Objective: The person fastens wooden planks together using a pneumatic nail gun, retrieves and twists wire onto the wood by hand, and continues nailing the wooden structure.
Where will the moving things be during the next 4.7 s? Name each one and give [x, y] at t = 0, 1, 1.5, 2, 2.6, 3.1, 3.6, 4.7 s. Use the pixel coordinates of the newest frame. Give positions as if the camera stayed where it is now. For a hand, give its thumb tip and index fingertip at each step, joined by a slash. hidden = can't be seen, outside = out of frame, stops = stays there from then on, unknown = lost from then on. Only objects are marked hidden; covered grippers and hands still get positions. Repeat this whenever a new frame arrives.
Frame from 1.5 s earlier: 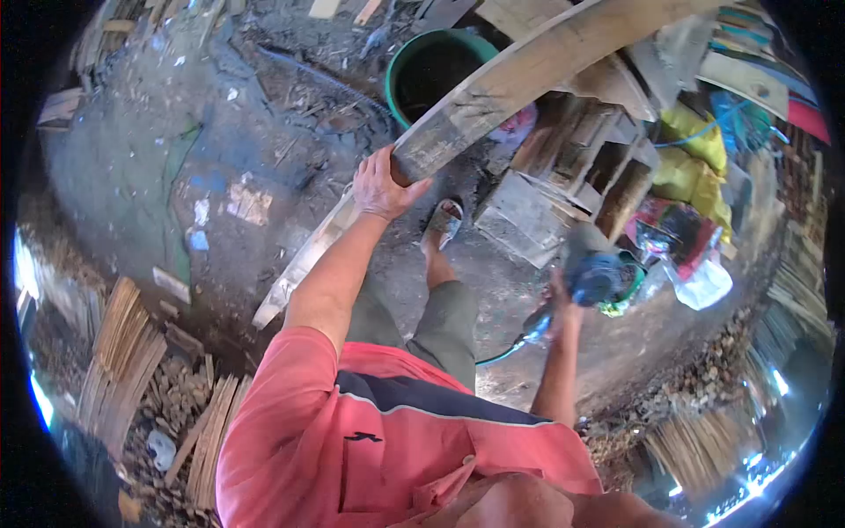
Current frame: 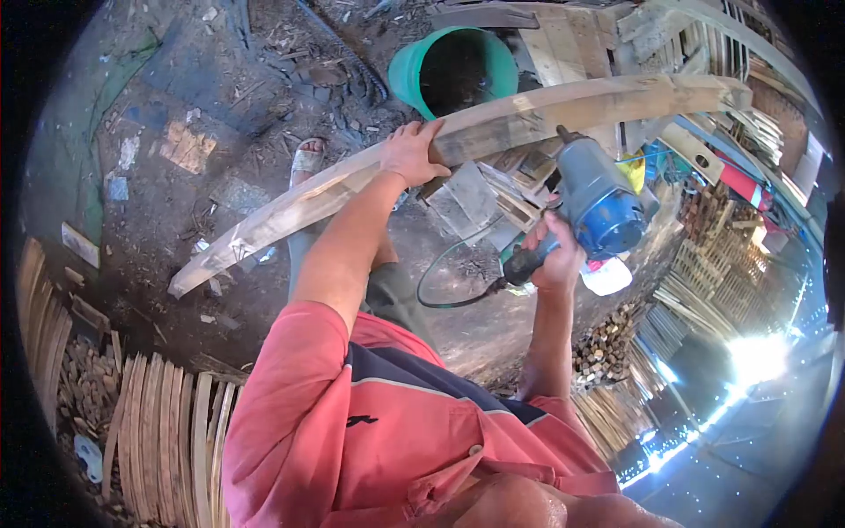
blue and grey pneumatic nail gun: [591, 205] [573, 226] [556, 203] [564, 198] [546, 187] [573, 197] [567, 204] [599, 185]
long wooden plank: [446, 140] [438, 143] [442, 142] [431, 143] [431, 144] [430, 144] [439, 141] [389, 160]
right hand: [554, 215]/[548, 199] [535, 235]/[530, 221] [511, 217]/[514, 197] [522, 214]/[516, 218] [507, 200]/[505, 214] [528, 215]/[523, 209] [521, 220]/[525, 199] [547, 210]/[546, 218]

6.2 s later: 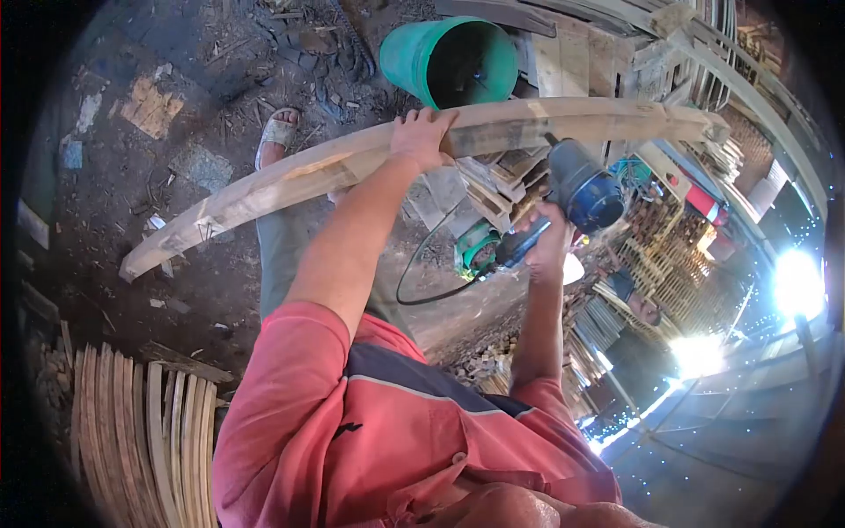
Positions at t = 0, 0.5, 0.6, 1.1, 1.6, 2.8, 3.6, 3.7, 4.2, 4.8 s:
blue and grey pneumatic nail gun: [577, 193] [563, 189] [565, 198] [570, 180] [548, 265] [235, 341] [225, 298] [225, 295] [217, 281] [194, 290]
long wooden plank: [422, 139] [433, 137] [430, 134] [433, 137] [442, 136] [259, 307] [257, 201] [258, 201] [251, 207] [251, 207]
left hand: [448, 163]/[454, 111] [451, 163]/[456, 112] [449, 162]/[455, 111] [449, 162]/[456, 111] [454, 165]/[456, 113] [245, 330]/[252, 331] [230, 291]/[233, 274] [231, 288]/[234, 271] [226, 268]/[229, 258] [206, 280]/[212, 272]
right hand: [540, 203]/[540, 192] [528, 201]/[530, 193] [529, 207]/[530, 207] [533, 188]/[537, 184] [519, 284]/[522, 285] [279, 356]/[266, 348] [243, 190]/[264, 178] [245, 189]/[265, 178] [245, 207]/[266, 183] [240, 205]/[260, 190]

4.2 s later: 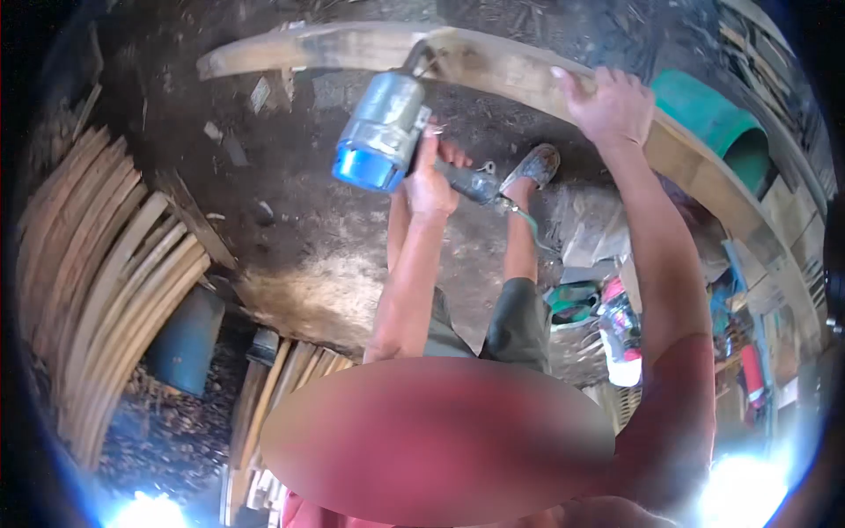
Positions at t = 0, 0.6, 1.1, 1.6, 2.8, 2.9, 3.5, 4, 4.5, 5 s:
blue and grey pneumatic nail gun: [388, 136] [358, 109] [254, 143] [345, 96] [370, 157] [370, 153] [366, 150] [375, 109] [354, 157] [374, 140]
long wooden plank: [570, 90] [609, 91] [602, 97] [606, 99] [611, 107] [614, 107] [623, 112] [627, 114] [619, 110] [613, 107]
left hand: [429, 129]/[437, 121] [406, 110]/[420, 111] [310, 141]/[328, 136] [394, 97]/[404, 106] [406, 161]/[429, 146] [406, 156]/[433, 148] [393, 152]/[426, 142] [411, 112]/[431, 124] [392, 161]/[418, 157] [416, 141]/[434, 141]

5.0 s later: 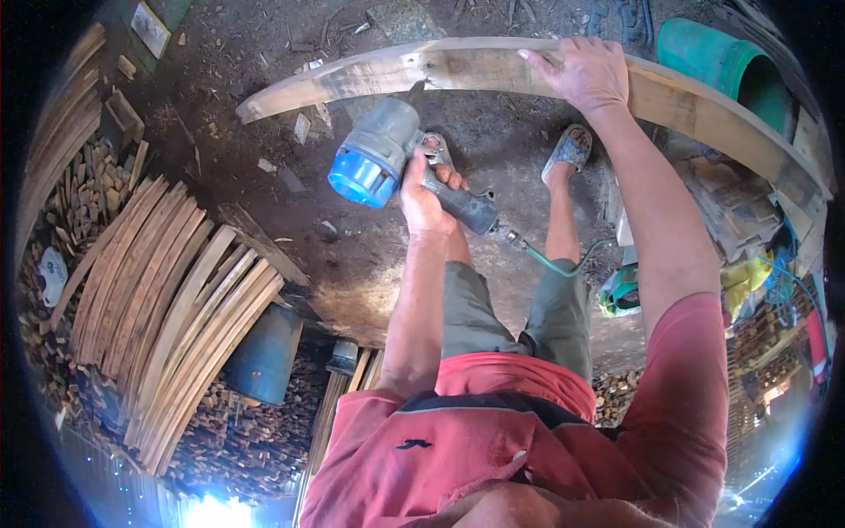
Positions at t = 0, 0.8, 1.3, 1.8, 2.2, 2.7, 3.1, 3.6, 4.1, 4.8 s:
blue and grey pneumatic nail gun: [382, 156] [351, 94] [398, 151] [296, 277] [355, 169] [373, 157] [370, 157] [351, 182] [385, 147] [400, 251]
long wooden plank: [581, 73] [599, 77] [581, 73] [588, 79] [588, 77] [592, 78] [597, 80] [595, 80] [594, 80] [564, 75]
left hand: [414, 149]/[433, 146] [381, 97]/[386, 115] [445, 145]/[445, 156] [327, 275]/[350, 248] [385, 169]/[411, 165] [401, 159]/[423, 160] [398, 153]/[421, 157] [372, 177]/[400, 172] [411, 138]/[433, 147] [419, 246]/[438, 238]

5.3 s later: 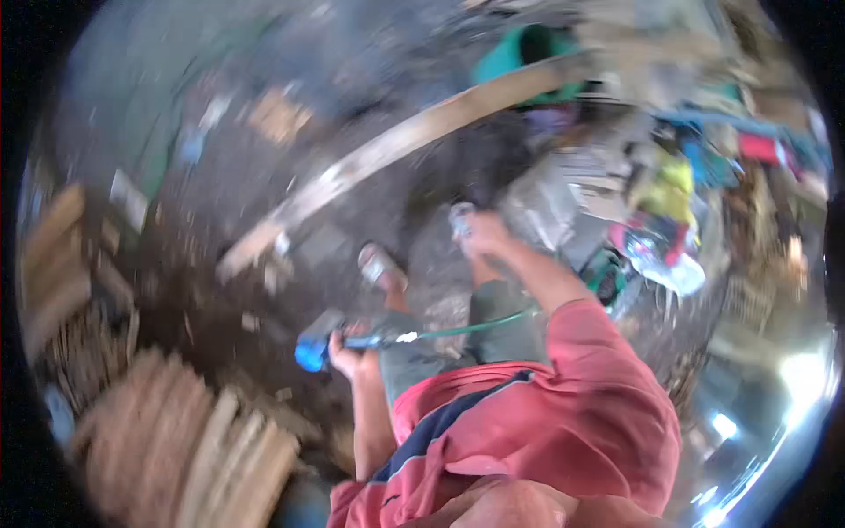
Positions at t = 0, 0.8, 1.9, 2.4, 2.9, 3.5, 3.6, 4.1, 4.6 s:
blue and grey pneumatic nail gun: [325, 343] [605, 216] [681, 74] [673, 93] [637, 72] [612, 66] [618, 66] [698, 103] [737, 93]
long wooden plank: [403, 139] [403, 139] [555, 87] [554, 101] [541, 95] [577, 47] [577, 47] [615, 41] [617, 56]
left hand: [337, 330]/[346, 332] [625, 265]/[612, 243] [502, 57]/[486, 73] [495, 84]/[481, 104] [430, 106]/[412, 126] [436, 43]/[421, 50] [489, 22]/[474, 27] [624, 54]/[601, 31] [628, 64]/[604, 44]
right hand: [459, 236]/[468, 226] [597, 281]/[619, 227] [674, 84]/[676, 85] [659, 107]/[662, 103] [638, 84]/[638, 80] [620, 80]/[611, 75] [626, 80]/[616, 73] [701, 115]/[695, 109] [729, 93]/[727, 99]

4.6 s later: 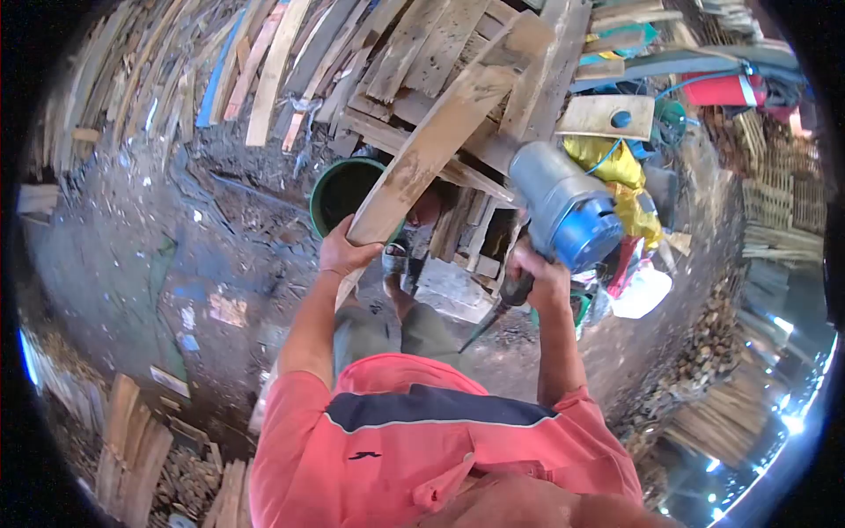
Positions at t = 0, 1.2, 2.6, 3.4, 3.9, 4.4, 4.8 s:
blue and grey pneumatic nail gun: [561, 211] [558, 114] [559, 245] [548, 270] [552, 212] [551, 198] [543, 191]
long wooden plank: [383, 211] [378, 216] [402, 239] [370, 211] [377, 196] stops
left hand: [379, 248]/[356, 219] [376, 248]/[347, 216] [395, 263]/[363, 236] [361, 279]/[330, 249] [360, 268]/[334, 235] [370, 257]/[344, 226] [368, 258]/[343, 227]
right hand: [518, 253]/[521, 258] [527, 164]/[528, 180] [516, 286]/[518, 284] [510, 312]/[514, 311] [503, 250]/[506, 214] [508, 229]/[504, 218] [502, 221]/[499, 197]

